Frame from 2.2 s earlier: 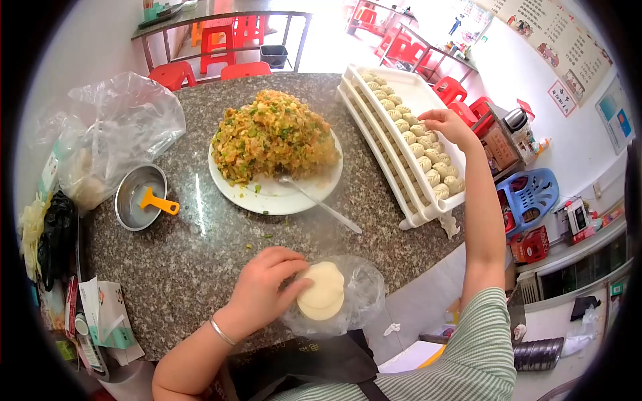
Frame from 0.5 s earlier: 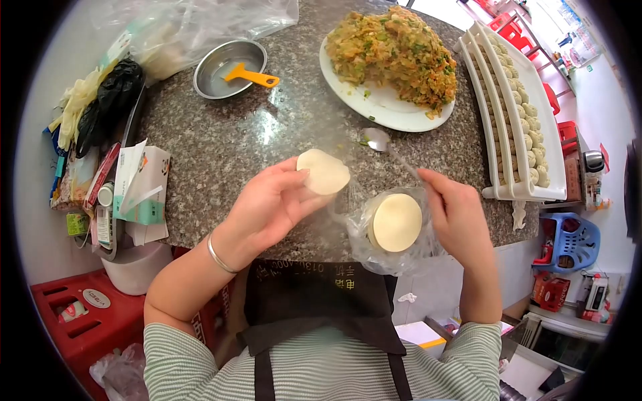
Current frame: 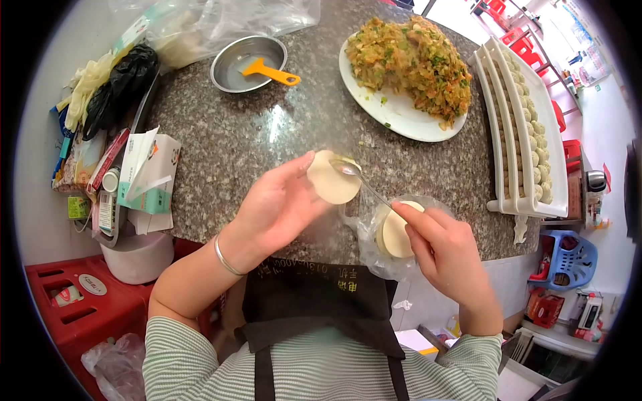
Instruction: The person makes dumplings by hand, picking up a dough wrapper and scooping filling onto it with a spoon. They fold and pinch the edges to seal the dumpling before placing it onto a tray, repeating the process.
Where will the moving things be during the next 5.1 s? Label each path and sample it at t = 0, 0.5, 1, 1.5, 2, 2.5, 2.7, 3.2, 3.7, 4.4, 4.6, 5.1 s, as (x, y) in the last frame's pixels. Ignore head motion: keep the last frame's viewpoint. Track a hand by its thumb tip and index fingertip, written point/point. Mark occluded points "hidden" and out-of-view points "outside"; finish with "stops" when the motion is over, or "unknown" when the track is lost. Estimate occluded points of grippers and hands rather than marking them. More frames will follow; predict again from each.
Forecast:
metal spoon: (370, 187) (456, 144) (454, 135) (407, 151) (414, 146) (406, 153) (398, 152) (419, 141) (412, 152) (420, 101) stops
dumpling wrapper: (334, 177) (377, 152) (377, 150) (379, 130) (382, 137) (380, 133) (371, 134) (371, 122) (368, 118) (389, 108) (387, 110) (388, 120)
left hand: (311, 154)/(336, 151) (363, 135)/(378, 130) (363, 135)/(377, 135) (360, 105)/(388, 107) (362, 113)/(389, 117) (358, 109)/(386, 113) (353, 106)/(379, 114) (353, 95)/(381, 101) (358, 98)/(377, 96) (379, 127)/(378, 91) (376, 127)/(381, 105) (375, 131)/(381, 115)
right hand: (413, 234)/(399, 209) (467, 177)/(467, 157) (466, 167)/(465, 149) (430, 189)/(425, 168) (441, 187)/(434, 168) (431, 194)/(427, 172) (429, 191)/(425, 169) (441, 187)/(437, 161) (451, 184)/(437, 173) (406, 120)/(401, 109) (405, 117)/(400, 108) (404, 125)/(404, 117)

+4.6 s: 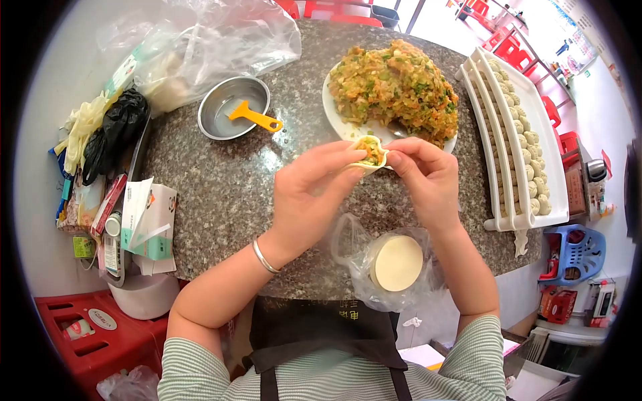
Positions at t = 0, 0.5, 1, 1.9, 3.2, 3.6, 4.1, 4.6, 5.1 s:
dumpling wrapper: (368, 154) (370, 164) (370, 173) (379, 180) (377, 180) (381, 182) (378, 185) (376, 186) (372, 190)
left hand: (357, 174)/(361, 152) (357, 177)/(363, 159) (363, 183)/(366, 161) (368, 187)/(372, 171) (370, 190)/(369, 171) stops
right hand: (387, 159)/(382, 149) (387, 167)/(386, 158) (387, 175)/(387, 169) (387, 173)/(387, 171) (387, 170)/(388, 169) (386, 173)/(387, 170) (384, 176)/(385, 174) (384, 177)/(385, 174) (380, 176)/(380, 175)

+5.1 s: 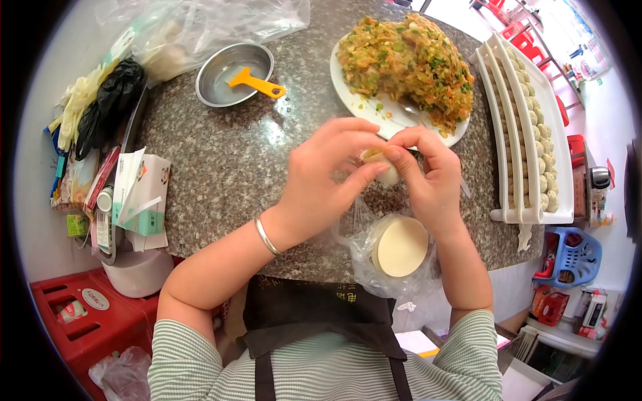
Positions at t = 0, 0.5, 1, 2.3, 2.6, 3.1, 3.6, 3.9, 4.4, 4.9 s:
dumpling wrapper: (381, 165) (387, 165) (384, 167) (374, 162) (384, 159) (388, 163) (566, 110) (544, 116) hidden hidden
left hand: (378, 159)/(377, 148) (375, 162)/(375, 154) (373, 158)/(375, 149) (370, 151)/(376, 142) (371, 148)/(386, 139) (371, 145)/(384, 134) (399, 239)/(407, 219) stops
right hand: (390, 151)/(390, 150) (392, 150)/(394, 149) (389, 152)/(391, 150) (384, 150)/(388, 147) (400, 138)/(400, 136) (404, 157)/(406, 125) (557, 111)/(559, 98) (543, 117)/(539, 110) (495, 189)/(495, 165) (419, 237)/(423, 224)

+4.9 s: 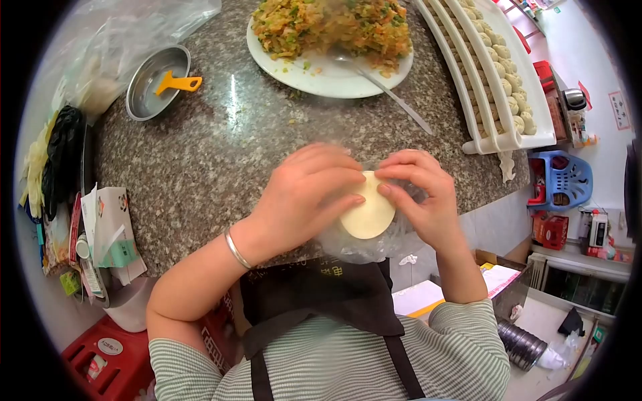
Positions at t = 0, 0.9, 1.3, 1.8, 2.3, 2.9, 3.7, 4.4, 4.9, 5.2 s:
metal spoon: (388, 92) (388, 92) (388, 92) (388, 92) (388, 92) (379, 23) (355, 94) (349, 99) (330, 118) (336, 107)
dumpling wrapper: (367, 206) (365, 211) (376, 209) (371, 212) (338, 156) (322, 140) (309, 113) (303, 109) (304, 115) (286, 107)
left hand: (358, 201)/(357, 178) (351, 201)/(350, 175) (363, 229)/(360, 215) (363, 215)/(362, 204) (318, 136)/(326, 133) (300, 133)/(321, 118) (275, 101)/(310, 93) (267, 90)/(303, 77) (271, 100)/(298, 83) (256, 89)/(288, 78)
right hand: (382, 191)/(383, 175) (374, 193)/(372, 182) (382, 228)/(376, 188) (402, 205)/(388, 195) (409, 115)/(413, 93) (406, 52)/(397, 33) (387, 131)/(376, 110) (381, 134)/(369, 114) (369, 159)/(357, 140) (378, 151)/(363, 130)

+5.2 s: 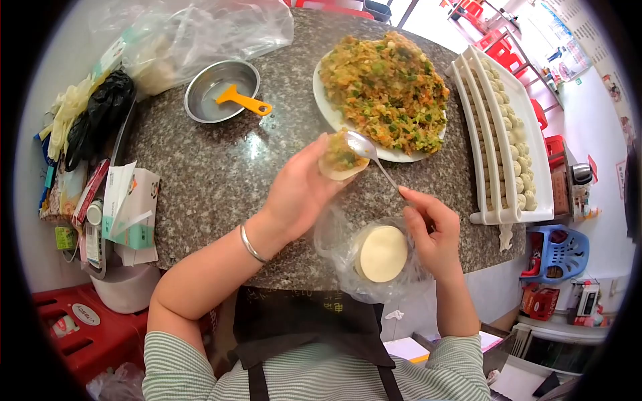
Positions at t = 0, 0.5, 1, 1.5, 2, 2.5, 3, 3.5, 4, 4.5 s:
metal spoon: (380, 166) (375, 165) (396, 161) stops
dumpling wrapper: (343, 157) (341, 152) (343, 145) (361, 142) (362, 146) (364, 153) (365, 155) (363, 158) stops
left hand: (327, 136)/(351, 134) (326, 129)/(350, 127) (353, 158)/(349, 126) (351, 163)/(348, 128) (352, 164)/(359, 144) (355, 168)/(363, 153) (355, 167)/(356, 149) (354, 163)/(354, 148) (352, 166)/(352, 146) (353, 170)/(352, 151)
right hand: (406, 210)/(398, 190) (403, 205)/(397, 185) (413, 194)/(410, 177) (379, 155)/(375, 144) (378, 149)/(374, 143) (376, 157)/(376, 149) (382, 155)/(383, 150) (378, 158)/(381, 154) (377, 159)/(379, 156) (374, 162)/(379, 159)

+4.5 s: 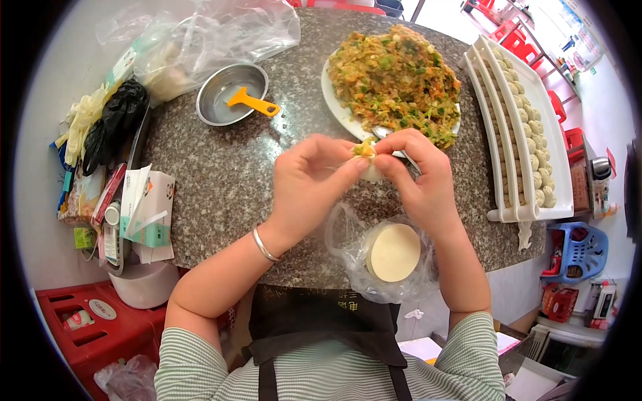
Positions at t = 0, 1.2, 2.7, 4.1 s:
dumpling wrapper: (368, 159) (377, 168) (377, 174) (364, 170)
left hand: (359, 167)/(358, 148) (364, 172)/(368, 160) (364, 173)/(366, 163) (358, 159)/(362, 150)

